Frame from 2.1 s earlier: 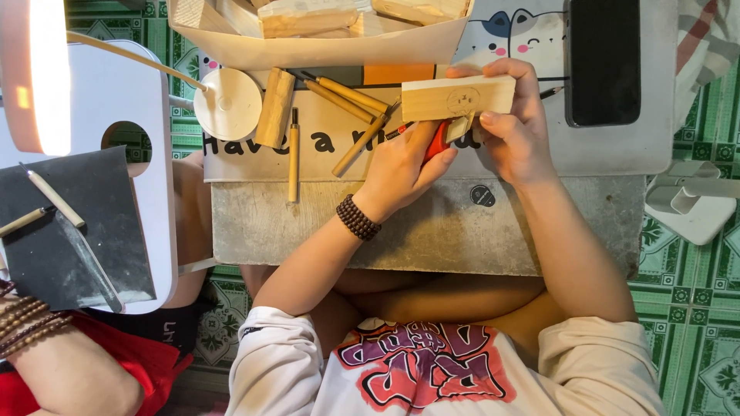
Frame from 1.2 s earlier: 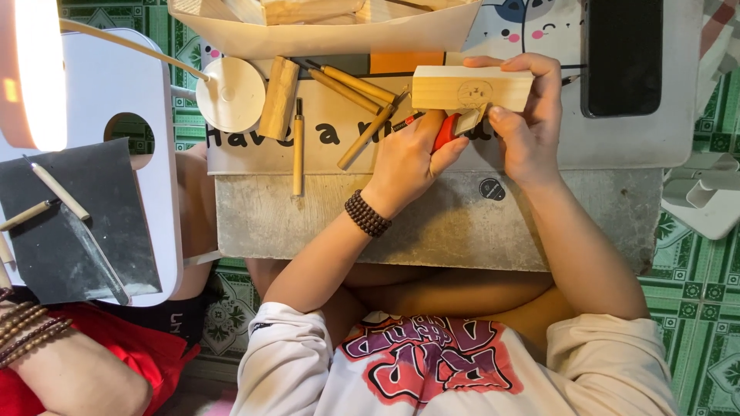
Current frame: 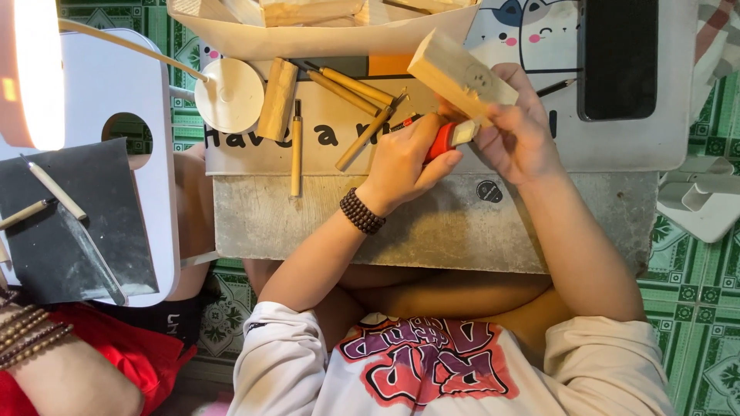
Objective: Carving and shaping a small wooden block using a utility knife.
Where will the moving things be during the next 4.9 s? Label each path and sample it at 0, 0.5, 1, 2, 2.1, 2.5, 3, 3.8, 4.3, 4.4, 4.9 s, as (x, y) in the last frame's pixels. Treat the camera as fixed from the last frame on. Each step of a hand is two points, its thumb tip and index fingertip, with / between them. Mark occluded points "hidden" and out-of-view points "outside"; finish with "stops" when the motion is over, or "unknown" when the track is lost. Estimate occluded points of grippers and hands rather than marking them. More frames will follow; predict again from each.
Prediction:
left hand: (457, 153)/(446, 130) (444, 136)/(438, 120) (447, 142)/(427, 138) (448, 141)/(426, 142) (448, 142)/(426, 142) (448, 142)/(429, 140) (449, 138)/(444, 113) (452, 143)/(440, 126) (455, 142)/(450, 122) (454, 144)/(443, 117) (458, 143)/(444, 115)
right hand: (489, 110)/(492, 83) (472, 126)/(459, 67) (463, 132)/(460, 60) (462, 128)/(468, 59) (465, 127)/(467, 59) (466, 125)/(468, 58) (462, 124)/(473, 62) (459, 130)/(475, 65) (463, 130)/(483, 66) (462, 131)/(478, 67) (471, 128)/(483, 66)

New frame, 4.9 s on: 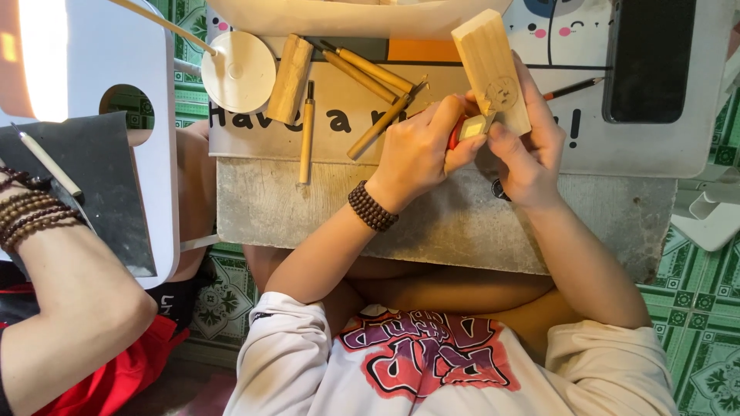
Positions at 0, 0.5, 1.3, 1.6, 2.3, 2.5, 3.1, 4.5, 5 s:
wooden block with a drawn face: (491, 73) (496, 66) (482, 78) (488, 75) (527, 55) (517, 74) (518, 78) (516, 67) (517, 66)
red utility knife: (456, 134) (455, 126) (425, 112) (422, 103) (456, 118) (461, 133) (460, 136) (460, 121) (463, 120)
left hand: (482, 139)/(466, 107) (483, 130)/(455, 113) (465, 106)/(461, 105) (458, 99)/(456, 94) (474, 132)/(473, 93) (482, 149)/(477, 111) (474, 148)/(457, 136) (470, 138)/(449, 119) (475, 136)/(450, 121)
right hand: (497, 124)/(515, 58) (499, 118)/(517, 56) (461, 124)/(504, 44) (472, 117)/(503, 42) (504, 120)/(524, 50) (488, 145)/(509, 53) (479, 147)/(507, 55) (476, 120)/(533, 25) (484, 125)/(530, 25)

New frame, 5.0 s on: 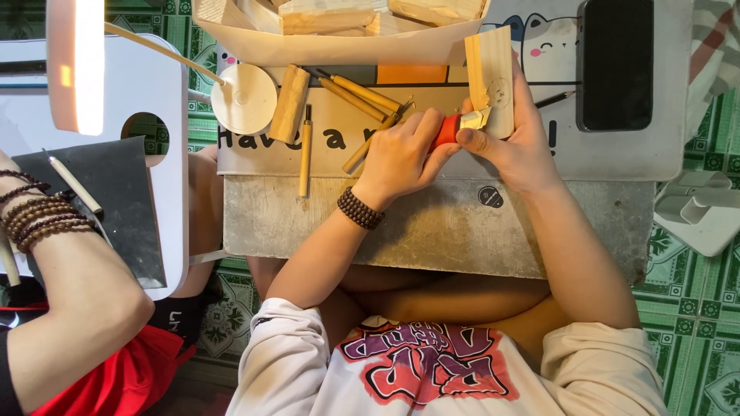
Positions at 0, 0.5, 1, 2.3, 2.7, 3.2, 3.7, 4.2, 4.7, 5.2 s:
wooden block with a drawn face: (490, 81) (472, 96) (455, 107) (468, 96) (477, 92) (469, 85) (471, 89) stops
red utility knife: (446, 131) (418, 125) (433, 127) (455, 119) (464, 117) stops
left hand: (457, 144)/(435, 132) (451, 137)/(426, 132) (444, 139)/(431, 136) (459, 132)/(451, 113) (467, 136)/(462, 108) (462, 133)/(455, 117) stops
right hand: (463, 133)/(500, 46) (444, 138)/(480, 52) (434, 148)/(460, 68) (453, 135)/(485, 72) (453, 136)/(493, 73) (459, 123)/(486, 71) stops

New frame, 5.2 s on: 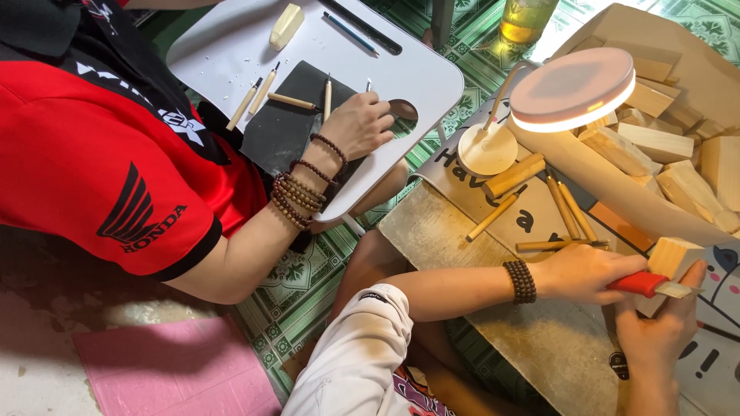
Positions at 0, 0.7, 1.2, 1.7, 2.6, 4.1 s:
wooden block with a drawn face: (668, 270) (663, 270) (661, 269) (661, 269) (648, 280) (663, 275)
red utility knife: (637, 283) (636, 283) (635, 284) (635, 284) (641, 253) (566, 238)
left hand: (624, 294)/(633, 277) (624, 294)/(631, 278) (622, 295)/(631, 279) (621, 293)/(630, 278) (643, 273)/(632, 249) (449, 186)/(454, 194)
right hand: (625, 286)/(702, 269) (623, 288)/(700, 266) (620, 291)/(697, 264) (620, 290)/(697, 264) (614, 281)/(670, 252) (627, 278)/(690, 261)

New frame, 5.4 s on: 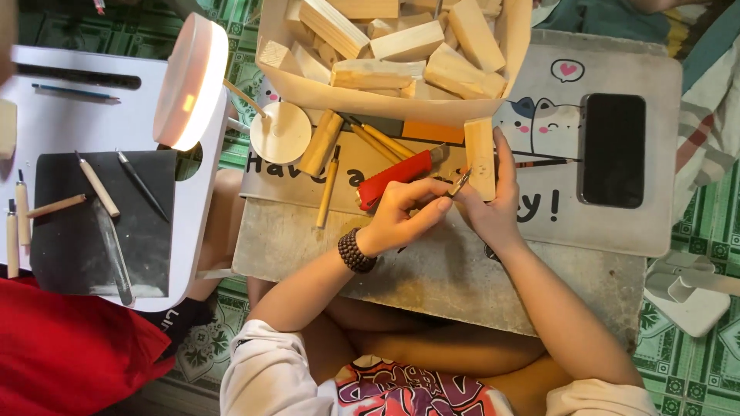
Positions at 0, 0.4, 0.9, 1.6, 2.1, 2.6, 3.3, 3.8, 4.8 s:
wooden block with a drawn face: (480, 158) (483, 157) (496, 163) (494, 164) (498, 164) (494, 167) (497, 164) stops
left hand: (446, 201)/(459, 193) (447, 185)/(451, 170) (460, 200)/(463, 188) (460, 203)/(460, 200) (460, 202)/(459, 204) (454, 204)/(455, 201) (454, 197)/(453, 193) (459, 192)/(465, 193) (454, 196)/(455, 190)
right hand: (459, 184)/(502, 129) (449, 198)/(502, 126) (456, 200)/(517, 134) (461, 190)/(521, 131) (457, 190)/(525, 131) (459, 186)/(520, 137) (463, 179)/(519, 138) (457, 190)/(517, 137) (464, 175)/(516, 136)

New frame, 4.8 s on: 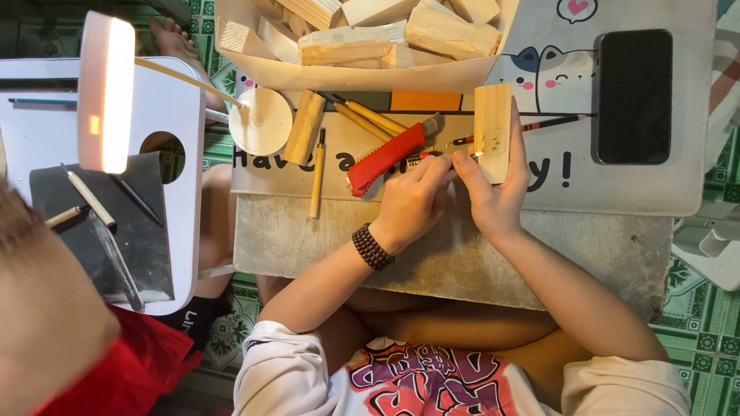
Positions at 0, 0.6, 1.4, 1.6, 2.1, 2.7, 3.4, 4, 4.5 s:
wooden block with a drawn face: (493, 132) (489, 129) (468, 132) (461, 134) (476, 131) (477, 134) (473, 141) (469, 144) (471, 154)
slim metal craft knife: (456, 162) (451, 167) (423, 147) (422, 149) (430, 158) (453, 170) (448, 174) (447, 169) (454, 177)
left hand: (451, 174)/(452, 167) (454, 176)/(458, 170) (451, 157)/(454, 151) (454, 162)/(446, 153) (439, 162)/(438, 159) (454, 179)/(458, 172) (443, 178)/(449, 171) (432, 183)/(444, 171) (444, 182)/(449, 174)
right hand: (459, 151)/(513, 101) (458, 152)/(508, 99) (453, 170)/(496, 100) (454, 167)/(485, 99) (460, 163)/(488, 97) (458, 170)/(478, 112) (450, 174)/(467, 122) (449, 170)/(462, 124) (459, 201)/(449, 138)

